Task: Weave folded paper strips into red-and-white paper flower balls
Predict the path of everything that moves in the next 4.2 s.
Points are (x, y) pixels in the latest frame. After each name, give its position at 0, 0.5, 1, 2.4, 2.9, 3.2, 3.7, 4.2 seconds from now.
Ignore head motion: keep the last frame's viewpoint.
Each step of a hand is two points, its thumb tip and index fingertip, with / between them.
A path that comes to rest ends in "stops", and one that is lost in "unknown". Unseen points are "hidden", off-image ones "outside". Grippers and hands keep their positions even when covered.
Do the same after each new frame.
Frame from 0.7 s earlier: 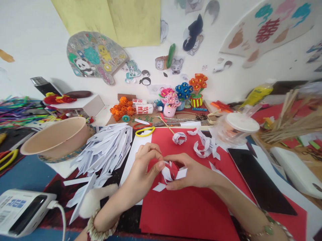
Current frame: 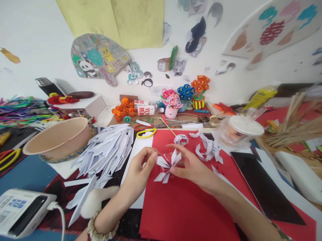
red-and-white paper flower ball: (169, 167) (171, 171) (177, 163) (170, 155) (171, 164) (170, 166) (170, 167) (171, 169)
left hand: (160, 152)/(158, 161) (164, 158)/(162, 167) (163, 166)/(161, 170) (158, 159)/(158, 152) (158, 162)/(162, 158) (157, 163)/(161, 161) (154, 166)/(159, 161) (155, 171)/(161, 167)
right hand: (168, 170)/(166, 148) (168, 189)/(161, 167) (172, 169)/(174, 153) (181, 155)/(173, 142) (172, 173)/(172, 142) (170, 176)/(170, 148) (177, 169)/(166, 160) (176, 174)/(170, 162)

